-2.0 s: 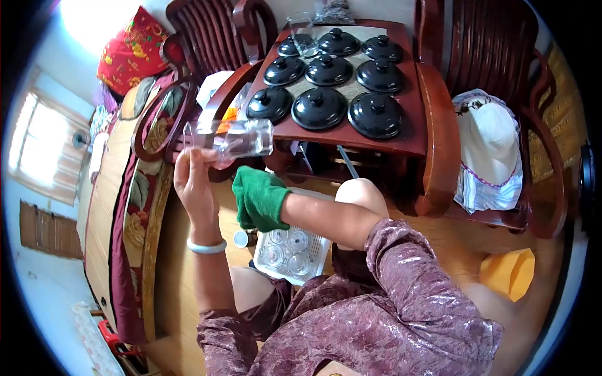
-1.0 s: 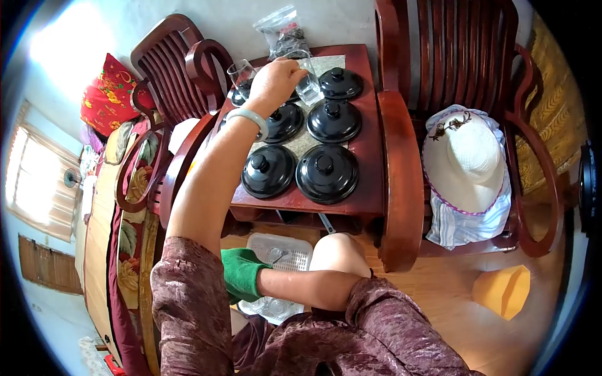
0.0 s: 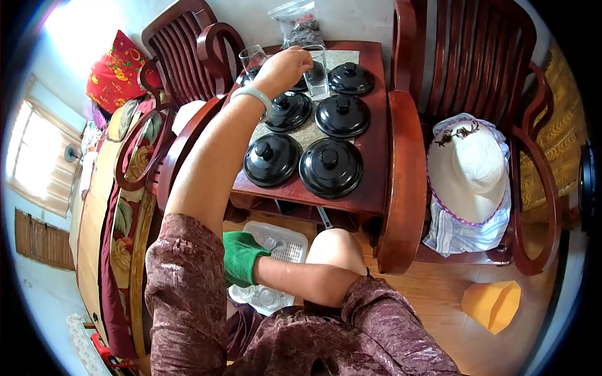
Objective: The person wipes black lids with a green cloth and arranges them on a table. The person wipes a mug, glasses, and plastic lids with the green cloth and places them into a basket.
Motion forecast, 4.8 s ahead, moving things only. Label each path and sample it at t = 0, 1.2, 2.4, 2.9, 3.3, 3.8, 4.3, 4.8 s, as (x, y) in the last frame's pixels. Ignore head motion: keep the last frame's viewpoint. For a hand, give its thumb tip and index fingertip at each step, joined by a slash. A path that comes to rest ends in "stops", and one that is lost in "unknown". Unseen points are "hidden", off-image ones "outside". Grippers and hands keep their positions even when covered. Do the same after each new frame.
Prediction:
green cloth: (242, 258) (215, 240) (243, 220) (235, 229) (226, 236) (213, 242) (222, 262) (222, 255)
tall clear drinking glass: (315, 72) (312, 85) stops
tall clear drinking glass: hidden hidden hidden hidden hidden (212, 264) (204, 277) (192, 258)
left hand: (309, 67)/(308, 63) (176, 254)/(176, 249) (280, 252)/(278, 245) (277, 238)/(270, 227) (252, 249)/(254, 245) (200, 259)/(208, 261) (196, 268)/(202, 268) (183, 259)/(191, 259)
right hand: (223, 272)/(228, 272) (191, 222)/(189, 232) (229, 217)/(224, 217) (225, 234)/(218, 229) (211, 245)/(210, 244) (195, 244)/(192, 239) (208, 274)/(202, 263) (211, 268)/(210, 265)

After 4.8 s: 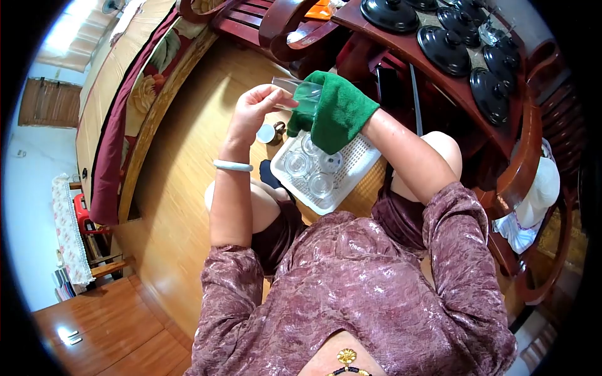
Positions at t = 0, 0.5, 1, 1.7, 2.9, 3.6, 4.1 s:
tall clear drinking glass: (296, 96) (299, 91) (295, 88) (294, 90) (307, 80) (300, 85) (297, 86)
left hand: (283, 92)/(290, 98) (293, 92)/(297, 88) (294, 85)/(295, 84) (291, 86)/(288, 82) (302, 80)/(300, 86) (303, 89)/(298, 92) (297, 84)/(297, 87)
right hand: (309, 120)/(309, 115) (316, 111)/(321, 101) (313, 91)/(319, 84) (312, 100)/(317, 91) (315, 75)/(316, 88) (304, 105)/(310, 106) (323, 107)/(323, 101)

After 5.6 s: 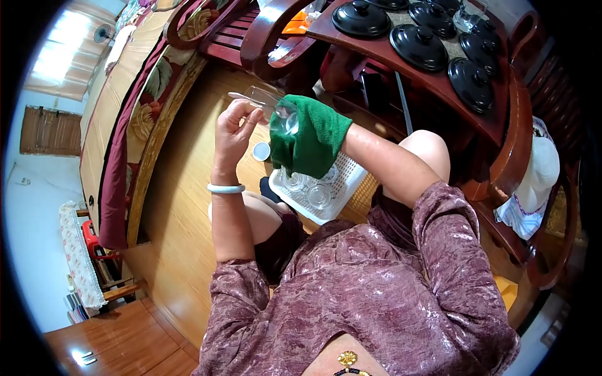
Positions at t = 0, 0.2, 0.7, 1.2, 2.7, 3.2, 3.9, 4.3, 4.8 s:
green cloth: (311, 135) (311, 132) (314, 124) (309, 117) (317, 145) (315, 137) (369, 88) (363, 91) (375, 93)
tall clear drinking glass: (273, 107) (273, 104) (280, 106) (275, 73) (403, 5) (406, 2) (401, 9) stops
tall clear drinking glass: hidden hidden hidden hidden hidden hidden (346, 134) (340, 135) (333, 136)
left hand: (261, 112)/(261, 114) (269, 111)/(266, 114) (293, 121)/(287, 122) (265, 77)/(267, 80) outside outside (284, 97)/(286, 108) (325, 140)/(320, 139) (343, 118)/(344, 118)
right hand: (284, 141)/(283, 129) (284, 138)/(290, 135) (296, 117)/(300, 119) (286, 117)/(288, 115) (314, 151)/(312, 153) (314, 144)/(312, 147) (353, 86)/(350, 91) (349, 92)/(345, 95) (349, 92)/(348, 87)

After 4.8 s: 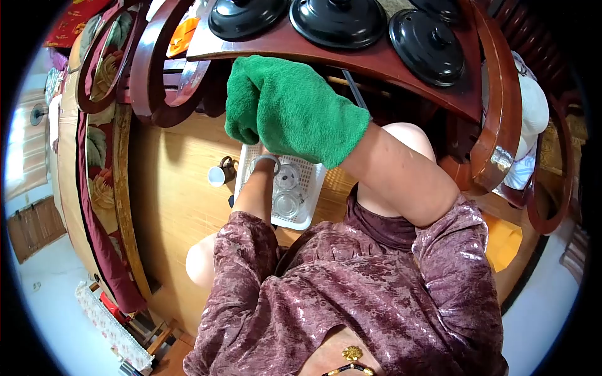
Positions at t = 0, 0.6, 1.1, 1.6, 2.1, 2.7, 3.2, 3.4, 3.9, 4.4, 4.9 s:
green cloth: (292, 109) (267, 119) (233, 165) (243, 163) (237, 164) (233, 143) (237, 168) (242, 170) (245, 165) (242, 142) (226, 170)
tall clear drinking glass: (268, 163) (263, 160) (236, 179) (193, 211) (170, 212) (175, 199) (201, 210) (212, 215) (172, 213) (178, 193) (173, 201)
left hand: (281, 117)/(284, 114) (244, 137)/(255, 149) (188, 167)/(216, 170) (168, 180)/(202, 189) (154, 183)/(184, 188) (166, 178)/(189, 174) (205, 180)/(218, 182) (200, 186)/(214, 193) (171, 191)/(181, 183) (172, 181)/(189, 174) (209, 180)/(214, 178)
right hand: (258, 122)/(252, 121) (250, 125)/(247, 129) (216, 175)/(223, 169) (233, 185)/(219, 173) (213, 183)/(208, 179) (206, 144)/(200, 137) (209, 182)/(205, 170) (223, 195)/(209, 182) (221, 186)/(205, 172) (204, 136)/(204, 139) (203, 184)/(202, 171)

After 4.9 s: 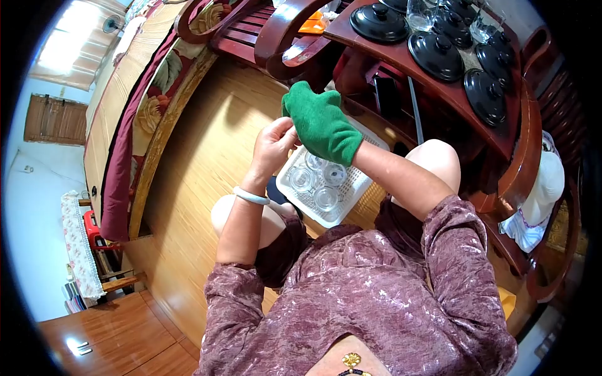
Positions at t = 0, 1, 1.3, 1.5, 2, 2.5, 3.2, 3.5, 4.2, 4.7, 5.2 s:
green cloth: (320, 122) (333, 126) (337, 116) (337, 115) (324, 128) (332, 134) (332, 123) (334, 123) (328, 117) (342, 118) (355, 117)
tall clear drinking glass: (286, 107) (282, 107) (293, 102) (291, 110) (297, 121) (303, 133) (286, 108) (289, 113) (280, 102) (406, 20) (483, 42)
left hand: (297, 126)/(300, 128) (260, 110)/(268, 113) (278, 116)/(284, 115) (276, 109)/(288, 114) (297, 128)/(302, 134) (286, 128)/(290, 138) (293, 121)/(283, 124) (300, 127)/(286, 129) (283, 118)/(277, 122) (399, 27)/(399, 30) (497, 45)/(477, 35)
right hand: (293, 124)/(299, 113) (297, 131)/(291, 123) (304, 108)/(302, 104) (310, 88)/(304, 93) (296, 134)/(293, 118) (311, 159)/(294, 135) (302, 129)/(303, 112) (319, 131)/(316, 112) (310, 134)/(317, 124) (336, 145)/(330, 131) (319, 105)/(303, 103)

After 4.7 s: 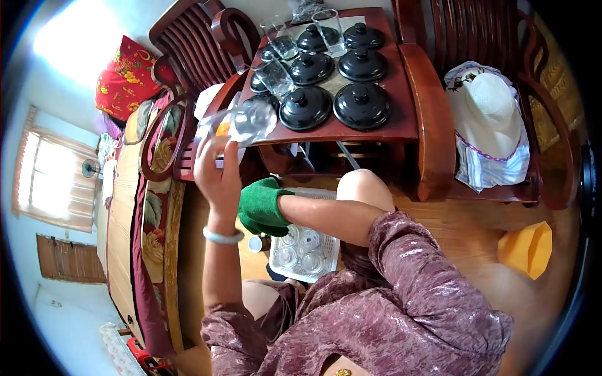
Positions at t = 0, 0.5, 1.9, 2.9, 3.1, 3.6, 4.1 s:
green cloth: (263, 206) (269, 201) (261, 209) (258, 203) (263, 191) stops
tall clear drinking glass: (239, 124) (322, 65) (327, 67) stops
left hand: (229, 141)/(233, 141) (327, 59)/(311, 67) (253, 82)/(250, 81) (211, 229)/(217, 228) (219, 233)/(222, 232) (272, 251)/(268, 249) (297, 243)/(284, 226)
right hand: (268, 227)/(261, 219) (235, 210)/(229, 212) (275, 224)/(267, 224) (236, 194)/(237, 205) (251, 201)/(243, 198) (251, 208)/(243, 205) (243, 199)/(243, 201)

